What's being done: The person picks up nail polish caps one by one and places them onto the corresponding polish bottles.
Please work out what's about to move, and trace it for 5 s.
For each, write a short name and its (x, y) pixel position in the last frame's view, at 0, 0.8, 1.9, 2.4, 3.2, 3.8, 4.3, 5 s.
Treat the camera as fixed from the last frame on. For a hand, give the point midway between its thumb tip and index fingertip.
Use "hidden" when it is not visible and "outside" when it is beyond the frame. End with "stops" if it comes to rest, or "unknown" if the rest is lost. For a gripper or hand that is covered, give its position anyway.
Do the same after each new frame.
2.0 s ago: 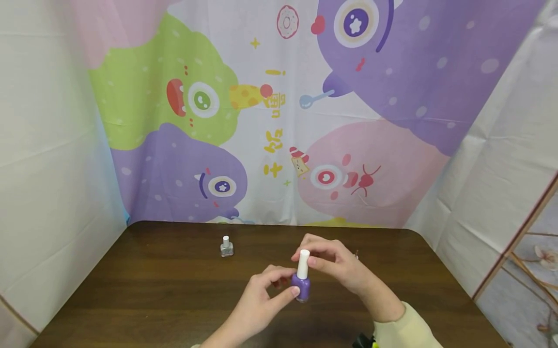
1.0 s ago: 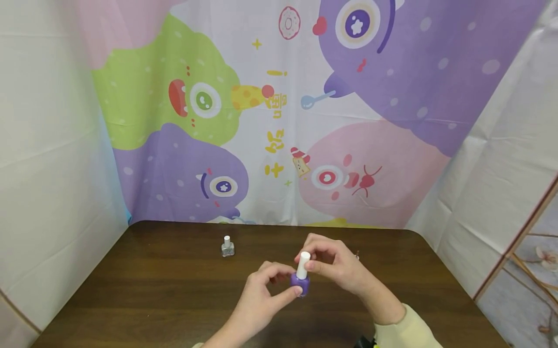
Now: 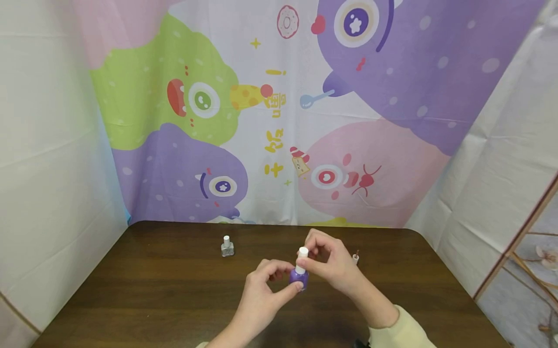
purple nail polish bottle: (299, 278) (298, 275) (288, 267) (273, 256) (238, 246) (218, 244) (209, 245) (202, 248)
tall white cap of the purple polish: (302, 260) (301, 257) (290, 251) (277, 242) (239, 233) (217, 235) (205, 234) (198, 238)
left hand: (297, 272) (296, 270) (285, 260) (271, 252) (237, 242) (218, 242) (209, 241) (203, 244)
right hand: (298, 255) (298, 253) (312, 235) (335, 224) (357, 217) (366, 225) (362, 233) (358, 244)

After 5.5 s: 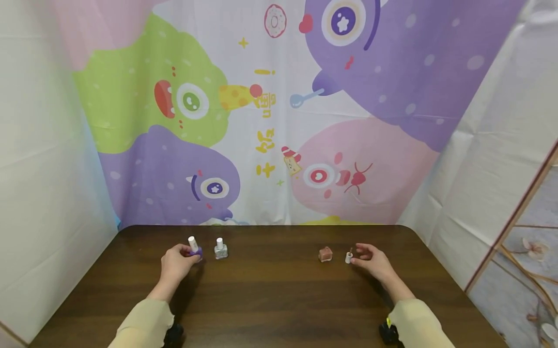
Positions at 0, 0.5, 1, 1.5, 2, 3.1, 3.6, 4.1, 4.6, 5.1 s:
left hand: (197, 250) (198, 253) (199, 253) (197, 249) (203, 240) (273, 224) (293, 226) (302, 229) (307, 240) (315, 250)

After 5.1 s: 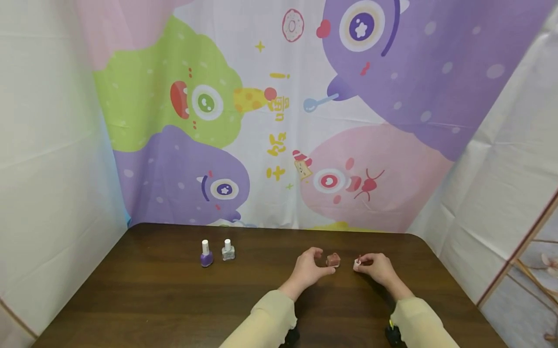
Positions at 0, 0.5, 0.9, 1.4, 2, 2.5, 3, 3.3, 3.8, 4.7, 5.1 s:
reddish-brown nail polish bottle: (333, 260) (333, 260) (333, 260) (333, 261) (332, 262) (325, 260) (320, 257) (318, 255) (314, 257) (311, 259) (303, 256)
white cap with reddish-brown brush: (357, 264) (356, 263) (356, 264) (356, 265) (357, 265) (357, 264) (355, 259) (356, 256) (355, 249) (353, 238) (355, 234)
left hand: (323, 255) (328, 261) (327, 261) (329, 258) (326, 258) (320, 257) (314, 252) (313, 251) (309, 252) (306, 254) (298, 251)
right hand: (350, 261) (350, 261) (350, 261) (350, 262) (350, 262) (350, 260) (349, 256) (348, 253) (347, 247) (345, 238) (345, 235)

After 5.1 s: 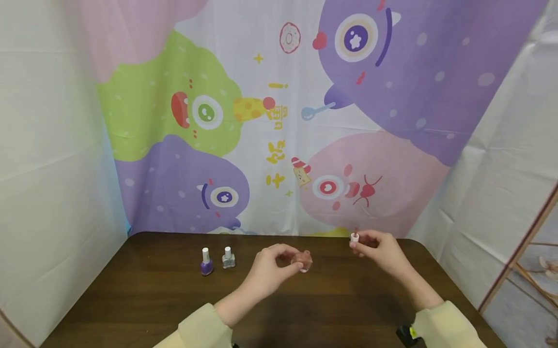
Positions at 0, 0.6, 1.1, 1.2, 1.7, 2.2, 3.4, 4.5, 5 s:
reddish-brown nail polish bottle: (303, 261) (290, 258) (283, 262) (282, 263) (281, 269) (285, 277) (292, 285) (290, 288) (291, 291)
white cap with reddish-brown brush: (354, 239) (350, 236) (343, 237) (342, 237) (332, 244) (327, 252) (321, 266) (318, 274) (316, 275)
left hand: (298, 256) (286, 254) (279, 258) (278, 259) (279, 264) (282, 272) (288, 280) stops
right hand: (344, 240) (343, 237) (337, 238) (336, 239) (328, 245) (324, 250) (316, 262) (313, 269) (310, 271)

